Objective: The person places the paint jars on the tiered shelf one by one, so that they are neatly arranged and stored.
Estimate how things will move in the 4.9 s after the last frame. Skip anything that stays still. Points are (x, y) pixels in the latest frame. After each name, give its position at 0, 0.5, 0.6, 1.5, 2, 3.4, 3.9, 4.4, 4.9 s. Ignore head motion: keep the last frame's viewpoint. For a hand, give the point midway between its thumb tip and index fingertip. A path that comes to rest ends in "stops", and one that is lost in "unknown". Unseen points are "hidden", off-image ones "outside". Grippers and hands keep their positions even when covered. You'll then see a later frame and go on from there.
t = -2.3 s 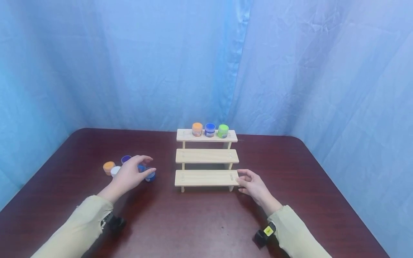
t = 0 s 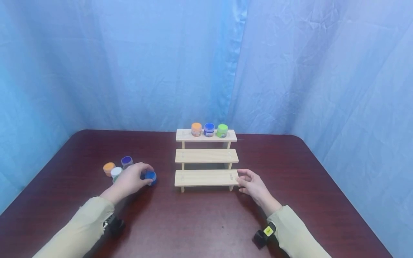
light blue paint jar: (150, 178) (151, 179) (152, 180) (154, 183) (155, 183) (157, 172) (163, 166) (169, 162) (174, 154)
left hand: (157, 174) (158, 175) (158, 176) (161, 180) (162, 180) (163, 168) (169, 162) (176, 159) (181, 151)

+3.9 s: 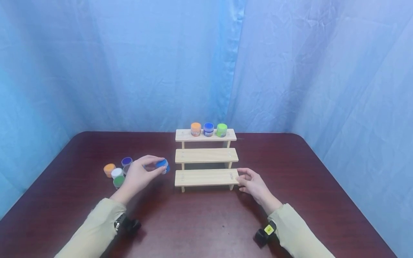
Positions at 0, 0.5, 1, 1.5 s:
light blue paint jar: (163, 166) (168, 162) (173, 154) (177, 141)
left hand: (169, 162) (176, 159) (180, 151) (184, 138)

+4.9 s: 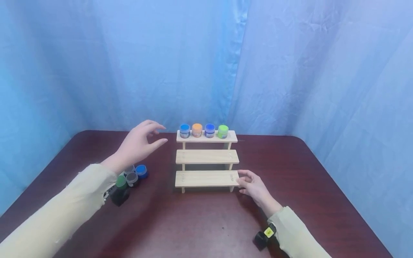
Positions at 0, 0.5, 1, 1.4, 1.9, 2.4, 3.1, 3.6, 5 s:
left hand: (170, 136) (157, 146) (142, 156) (134, 166) (132, 172) (128, 177) (126, 181) (127, 182) (126, 186)

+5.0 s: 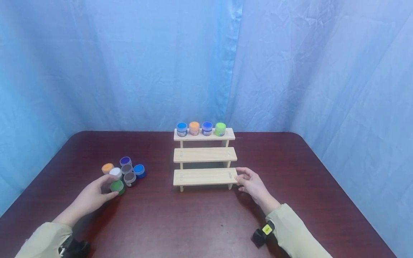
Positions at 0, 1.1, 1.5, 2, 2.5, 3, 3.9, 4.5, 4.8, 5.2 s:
dark green paint jar: (117, 188) (117, 190) (114, 188) (120, 182) (133, 176) (147, 171) (170, 160) (187, 153) (198, 150) (208, 149)
left hand: (124, 186) (125, 187) (122, 184) (128, 178) (140, 173) (153, 169) (176, 156) (193, 150) (204, 148) (215, 147)

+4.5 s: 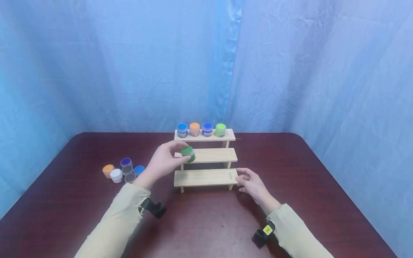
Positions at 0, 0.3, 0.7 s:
dark green paint jar: (188, 154) (198, 151) (208, 150)
left hand: (194, 151) (204, 149) (215, 147)

